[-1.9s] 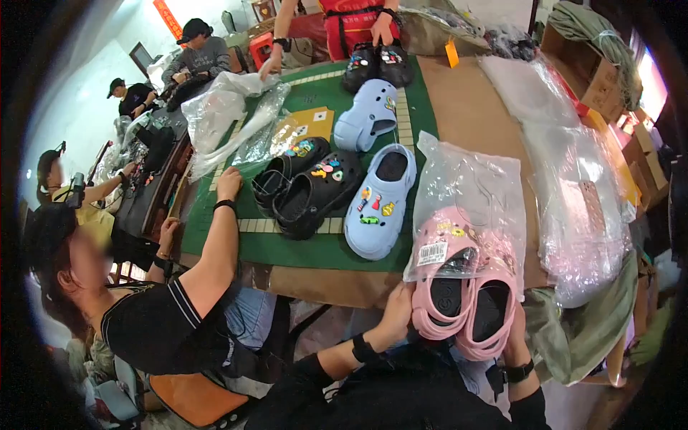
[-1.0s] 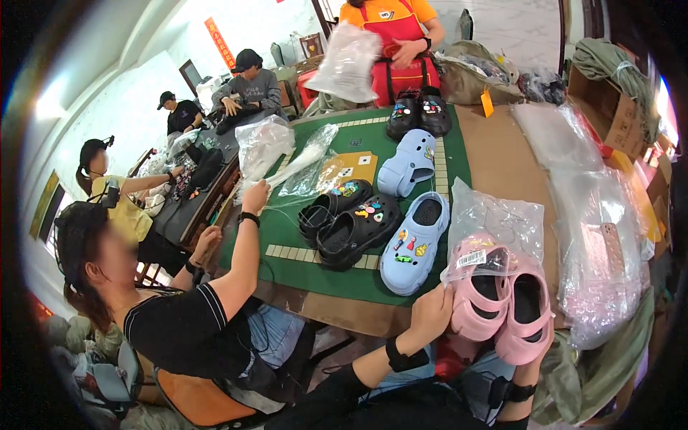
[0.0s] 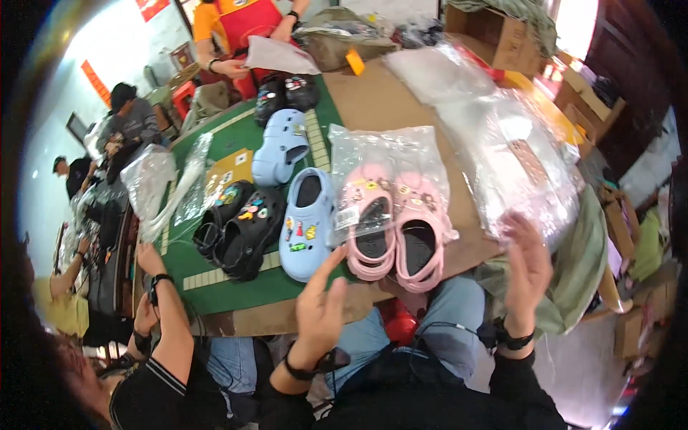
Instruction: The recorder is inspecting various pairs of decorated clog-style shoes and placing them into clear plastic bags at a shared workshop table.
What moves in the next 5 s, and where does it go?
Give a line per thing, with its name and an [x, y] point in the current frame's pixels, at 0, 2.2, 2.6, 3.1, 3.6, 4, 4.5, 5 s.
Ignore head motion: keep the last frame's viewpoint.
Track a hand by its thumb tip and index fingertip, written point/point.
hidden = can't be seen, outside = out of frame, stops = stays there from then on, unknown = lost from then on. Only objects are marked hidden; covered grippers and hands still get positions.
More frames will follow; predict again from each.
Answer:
pair of pink clogs: [394, 226] [394, 226] [395, 224] [387, 222] [392, 215] stops
left hand: [341, 282]/[337, 253] [382, 339]/[373, 285] [375, 296]/[366, 244] [378, 276]/[352, 231] [372, 269]/[358, 237] [363, 268]/[350, 238] [365, 266]/[357, 246] [368, 270]/[349, 253]

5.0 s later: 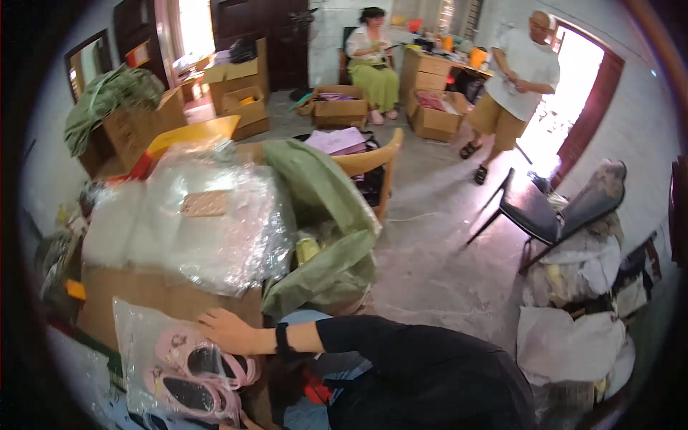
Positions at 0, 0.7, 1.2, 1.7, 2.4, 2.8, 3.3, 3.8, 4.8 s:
pair of pink clogs: [201, 371] [199, 369] [213, 374] [213, 376] [195, 364] [188, 363] [187, 362] [193, 374] [200, 399]
clear plastic bag with barcode label: [174, 355] [174, 360] [198, 360] [201, 361] [210, 363] [210, 359] [211, 357] [216, 371] [227, 399]
left hand: [242, 412]/[224, 420] [235, 417]/[226, 418] [257, 414]/[247, 417] [255, 415]/[251, 416] [263, 420]/[256, 421] [268, 417]/[258, 418] [259, 428]/[249, 428] outside outside
right hand: [211, 342]/[202, 332] [230, 341]/[223, 335] [245, 343]/[237, 336] [300, 387]/[262, 348] [251, 346]/[242, 328] [247, 340]/[238, 315] [258, 310]/[247, 303] [296, 341]/[291, 339] [279, 378]/[233, 368]

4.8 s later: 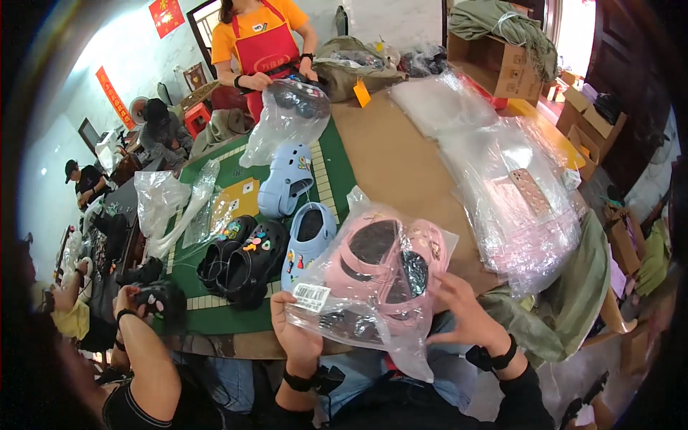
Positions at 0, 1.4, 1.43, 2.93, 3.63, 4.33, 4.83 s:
pair of pink clogs: [385, 269] [401, 236] [408, 222] [398, 175] [379, 163] [383, 143] [385, 140]
clear plastic bag with barcode label: [376, 285] [401, 241] [408, 227] [394, 173] [377, 160] [381, 147] [388, 142]
left hand: [295, 301]/[289, 299] [368, 304]/[365, 288] [372, 305]/[371, 291] [383, 314]/[381, 306] [387, 313]/[386, 305] stops
right hand: [432, 334]/[432, 293] [440, 191]/[440, 182] [447, 173]/[447, 170] [428, 208]/[418, 188] [388, 226]/[399, 220] [384, 181]/[390, 171] [425, 180]/[431, 163]

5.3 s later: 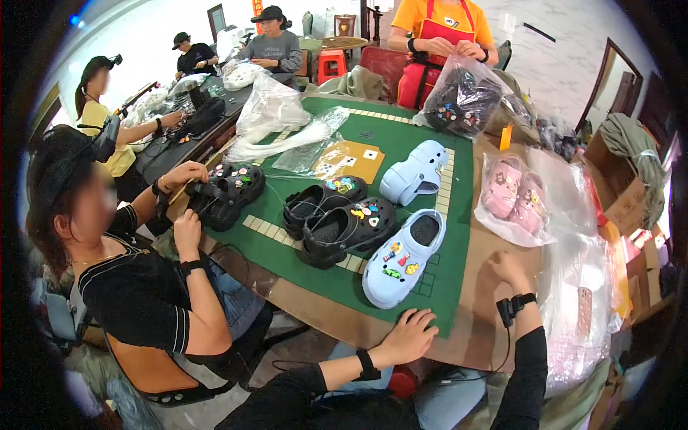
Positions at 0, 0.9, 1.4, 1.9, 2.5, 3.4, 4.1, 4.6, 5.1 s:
pair of black clogs with colorful charms: [338, 219] [338, 219] [340, 222] [339, 231] [338, 250] stops
left hand: [431, 339]/[435, 331] [341, 176]/[343, 161] [329, 211]/[328, 199] [329, 236]/[337, 221] [337, 254]/[334, 240] [296, 157]/[280, 135] [301, 158]/[288, 137] [340, 205]/[334, 196] [307, 282]/[290, 261]
right hand: [491, 265]/[500, 257] [469, 283]/[478, 262] [471, 285]/[479, 263] [469, 283]/[475, 262] [434, 283]/[439, 256] [460, 293]/[464, 268] [459, 287]/[463, 259] [416, 269]/[418, 233] [365, 155]/[353, 131]

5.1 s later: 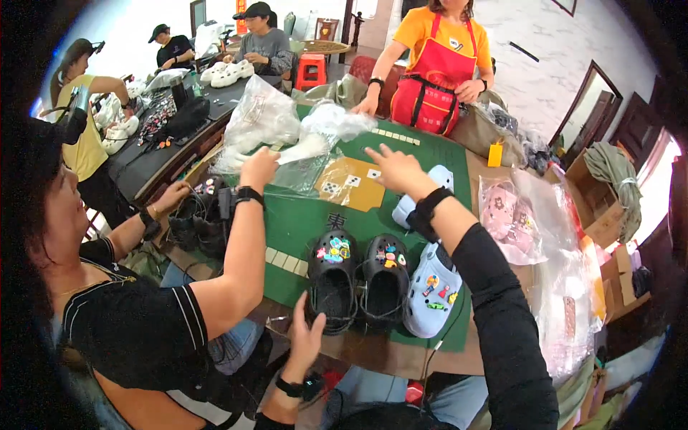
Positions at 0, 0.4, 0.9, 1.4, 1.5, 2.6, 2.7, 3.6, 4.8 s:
clear plastic bag with printed logo: [261, 116] [261, 116] [261, 116] [261, 116] [443, 157] [482, 288] [482, 288] [484, 310] [455, 316]
crumpled clear plastic bag: [339, 121] [339, 121] [404, 159] [566, 164] [567, 165] [562, 312] [582, 278] [558, 259] [493, 293]
left hand: [330, 315]/[304, 292] [346, 326]/[307, 302] [340, 324]/[303, 301] [377, 339]/[373, 320] [386, 344]/[385, 326] [420, 335]/[430, 314] [436, 343]/[440, 317] [466, 384]/[465, 385] [421, 358]/[424, 351]
right hand: [380, 179]/[368, 152] [360, 173]/[353, 157] [387, 167]/[394, 159] [531, 127]/[566, 130] [508, 130]/[536, 118] [564, 278]/[561, 254] [593, 269]/[601, 246] [571, 273]/[574, 280] [497, 289]/[502, 274]

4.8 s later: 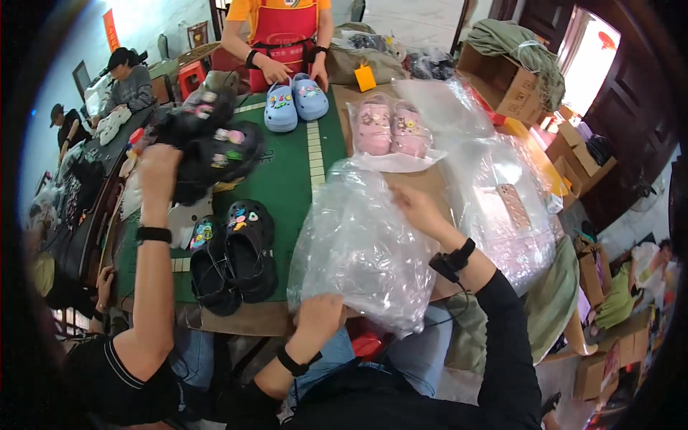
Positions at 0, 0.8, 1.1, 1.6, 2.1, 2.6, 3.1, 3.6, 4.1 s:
pair of black clogs with colorful charms: [233, 256] [233, 256] [233, 256] [233, 256] [233, 256] [234, 254] [231, 250] [286, 229] [360, 238]
clear plastic bag with printed logo: [360, 253] [341, 242] [343, 243] [345, 244] [346, 239] [362, 252] [350, 254] [368, 244] [368, 246]
crumpled clear plastic bag: [360, 215] [313, 57] [313, 83] stops
left hand: [336, 308]/[338, 300] [350, 321]/[356, 303] [347, 325]/[351, 303] [334, 324]/[343, 306] [334, 310]/[332, 279] [232, 272]/[222, 260] [223, 269]/[218, 262] [263, 274]/[259, 281] [401, 305]/[406, 281]
right hand: [389, 207]/[392, 189] [356, 60]/[352, 65] [312, 124]/[314, 123] [382, 229]/[386, 215] [382, 293]/[372, 264] [355, 324]/[348, 291] [347, 312]/[330, 298] [333, 321]/[326, 291] [363, 314]/[364, 293]

